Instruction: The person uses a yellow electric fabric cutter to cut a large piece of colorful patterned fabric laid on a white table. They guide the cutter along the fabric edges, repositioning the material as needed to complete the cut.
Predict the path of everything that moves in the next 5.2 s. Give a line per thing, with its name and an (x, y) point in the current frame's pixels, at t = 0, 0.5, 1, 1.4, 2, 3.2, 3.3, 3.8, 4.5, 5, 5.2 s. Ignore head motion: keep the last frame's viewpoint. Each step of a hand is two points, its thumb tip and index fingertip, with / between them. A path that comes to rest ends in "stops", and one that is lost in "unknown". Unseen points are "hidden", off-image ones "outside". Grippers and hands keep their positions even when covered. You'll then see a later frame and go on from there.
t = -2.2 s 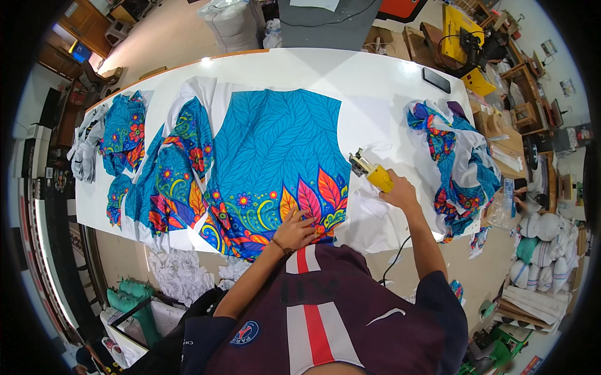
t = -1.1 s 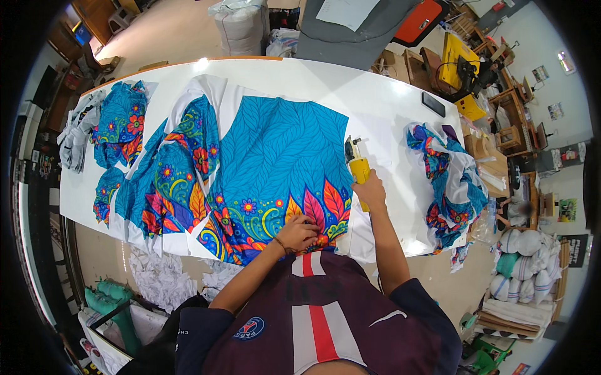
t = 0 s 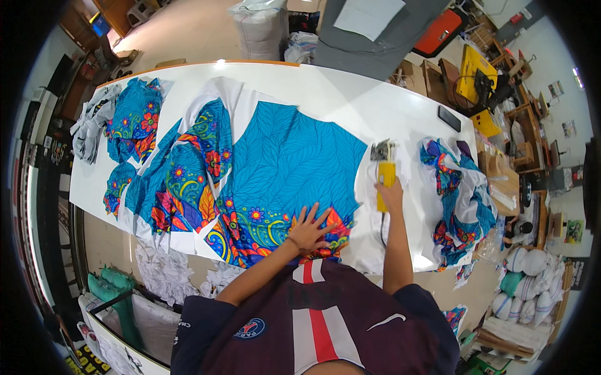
yellow electric fabric cutter: (385, 172) (386, 251) (381, 231) (380, 224) (384, 229) (376, 212) (375, 210) (360, 182) (364, 176) (346, 169) (341, 165)
large colorful patterned fabric: (251, 184) (254, 197) (252, 197) (249, 199) (249, 196) (247, 197) (247, 198) (242, 193) stops
left hand: (328, 245)/(336, 224) (298, 233)/(297, 219) (307, 232)/(308, 219) (278, 227)/(276, 216) (321, 238)/(323, 219) (312, 240)/(312, 224) (312, 241)/(312, 224) (308, 236)/(306, 220) (224, 244)/(214, 237) (222, 244)/(212, 237) (225, 239)/(215, 233)
right hand: (376, 185)/(387, 177) (386, 271)/(397, 255) (382, 250)/(393, 235) (382, 243)/(392, 226) (386, 247)/(395, 229) (378, 230)/(388, 211) (377, 229)/(387, 209) (367, 203)/(375, 183) (376, 193)/(375, 171) (354, 189)/(359, 167) (347, 183)/(354, 165)

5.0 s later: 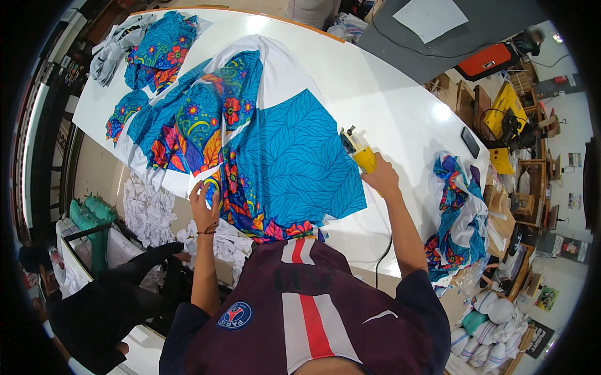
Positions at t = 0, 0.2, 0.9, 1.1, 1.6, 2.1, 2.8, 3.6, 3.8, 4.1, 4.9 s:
yellow electric fabric cutter: (362, 156) (358, 150) (362, 136) (362, 134) (349, 117) (323, 89) (413, 179) (429, 159) (429, 171) stops
large colorful patterned fabric: (249, 146) (248, 145) (243, 147) (243, 147) (243, 146) (238, 145) (379, 147) (275, 145) (263, 150) (250, 148) (242, 133)
left hand: (216, 193)/(208, 184) (221, 190)/(213, 180) (212, 195)/(205, 186) (206, 197)/(199, 189) (213, 196)/(208, 189) (212, 192)/(206, 185) outside (357, 201)/(363, 182) (341, 224)/(352, 222) (272, 205)/(279, 201) (239, 189)/(238, 170)
right hand: (363, 177)/(374, 158) (358, 169)/(370, 154) (363, 156)/(374, 135) (365, 154)/(374, 132) (355, 136)/(362, 119) (332, 110)/(339, 94) (405, 185)/(407, 183) (417, 168)/(424, 164) (397, 169)/(401, 164) (328, 196)/(332, 182) (334, 187)/(341, 183)

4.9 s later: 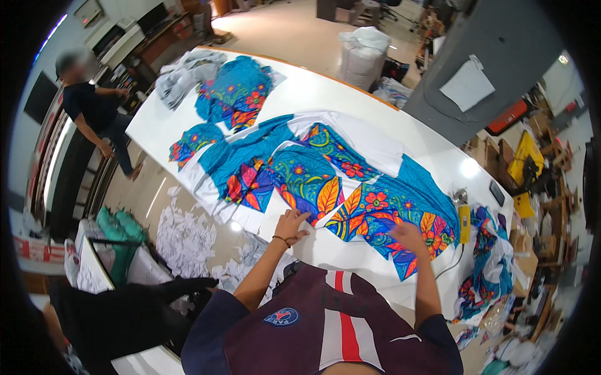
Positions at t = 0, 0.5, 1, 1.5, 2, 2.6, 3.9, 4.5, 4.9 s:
yellow electric fabric cutter: (464, 219) (464, 219) (464, 219) (464, 219) (464, 219) (464, 219) (467, 236) (466, 269) (458, 275)
large colorful patterned fabric: (324, 183) (358, 188) (411, 198) (416, 134) (399, 190) (383, 191) (370, 190) (361, 199) (379, 198)
left hand: (307, 232)/(310, 215) (320, 223)/(326, 206) (272, 92)/(266, 79) (284, 10)/outside (225, 164)/(222, 144) (242, 199)/(247, 188) (321, 241)/(311, 206) (311, 245)/(301, 206) (364, 224)/(363, 198)
right hand: (393, 238)/(398, 235) (354, 234)/(358, 237) (498, 280)/(511, 271) (533, 196)/(530, 182) (465, 278)/(472, 264) (424, 271)/(426, 263) (461, 234)/(459, 237) (452, 271)/(456, 270) (441, 277)/(448, 278)

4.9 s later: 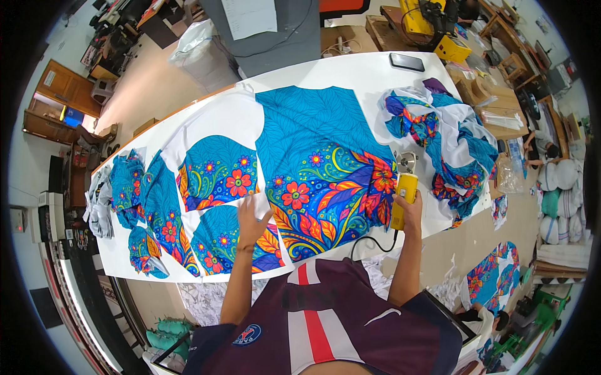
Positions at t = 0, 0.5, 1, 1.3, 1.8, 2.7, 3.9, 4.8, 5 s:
yellow electric fabric cutter: (406, 189) (414, 179) (410, 181) (387, 183) (416, 185) (336, 247) (280, 298) (271, 265) (273, 253)
large colorful patterned fabric: (266, 183) (270, 171) (304, 173) (305, 162) (288, 152) (270, 184) (255, 206) (246, 202) (245, 201)
left hand: (274, 213)/(255, 194) (357, 133)/(348, 113) (350, 99)/(347, 78) (348, 85)/(349, 79) (349, 88)/(346, 80) (226, 250)/(203, 243) (227, 258)/(206, 247) stops
right hand: (394, 197)/(406, 189) (393, 203)/(408, 193) (392, 231)/(394, 219) (370, 236)/(375, 219) (406, 225)/(416, 211) (351, 251)/(368, 233) (319, 292)/(333, 274) (310, 257)/(324, 238) (308, 247)/(324, 225)

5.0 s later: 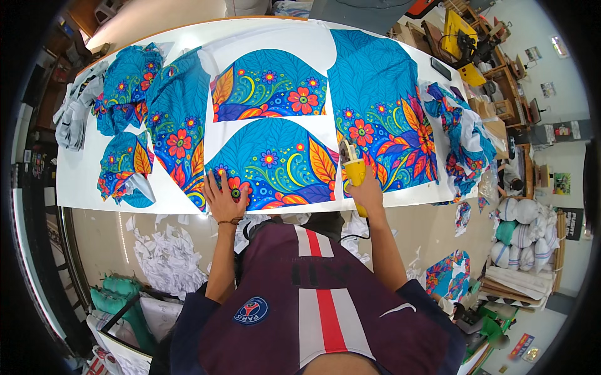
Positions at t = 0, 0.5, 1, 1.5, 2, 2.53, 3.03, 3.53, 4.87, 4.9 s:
yellow electric fabric cutter: (354, 169) (350, 133) (346, 102) (340, 80) (348, 102) (385, 156) (374, 166) (353, 167) (345, 122) (346, 122)
large colorful patterned fabric: (294, 124) (290, 123) (288, 120) (288, 119) (288, 108) (293, 117) (299, 124) (292, 120) (285, 120) (284, 120)
left hand: (245, 187)/(222, 172) (244, 189)/(224, 173) (244, 189)/(224, 175) (245, 190)/(226, 177) (216, 140)/(211, 140) (248, 157)/(223, 141) (261, 127)/(252, 109) (302, 152)/(297, 150) (291, 151)/(286, 150) (291, 151)/(286, 150)
right hand: (347, 187)/(365, 168) (344, 152)/(363, 131) (341, 120)/(355, 108) (336, 98)/(351, 87) (344, 120)/(351, 113) (371, 168)/(382, 158) (363, 183)/(377, 169) (344, 185)/(363, 173) (338, 140)/(357, 132) (339, 139)/(358, 130)

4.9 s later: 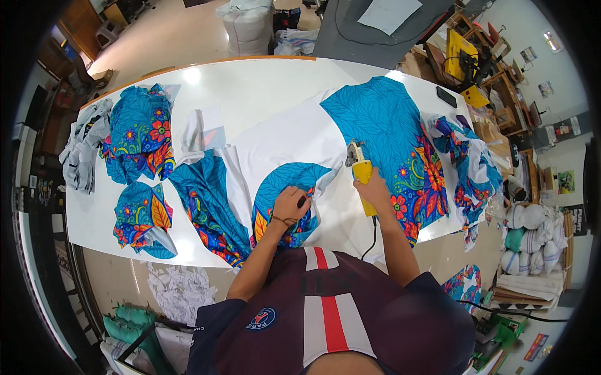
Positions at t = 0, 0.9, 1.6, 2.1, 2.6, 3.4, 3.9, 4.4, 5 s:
yellow electric fabric cutter: (362, 170) (359, 130) (340, 103) (416, 186) (428, 230) (405, 182) (418, 178) stops
large colorful patterned fabric: (300, 167) (294, 166) (261, 186) (242, 180) (236, 195) (236, 195) (244, 192) (270, 169) (365, 164)
teal floral shirt panel: hidden hidden (391, 143) (391, 143) (388, 161) (129, 133) (136, 135) stops
left hand: (309, 199)/(304, 198) (307, 198)/(301, 198) (301, 196)/(295, 194) (320, 166)/(314, 148) (363, 173)/(357, 169) (170, 160)/(164, 157) (302, 204)/(293, 195) (330, 220)/(327, 202) (202, 200)/(211, 154)
right hand: (354, 183)/(371, 172) (357, 148)/(365, 131) (339, 122)/(347, 106) (403, 197)/(405, 192) (421, 226)/(421, 224) (407, 182)/(408, 187) (372, 183)/(374, 171) (350, 177)/(340, 165) (493, 163)/(488, 140)

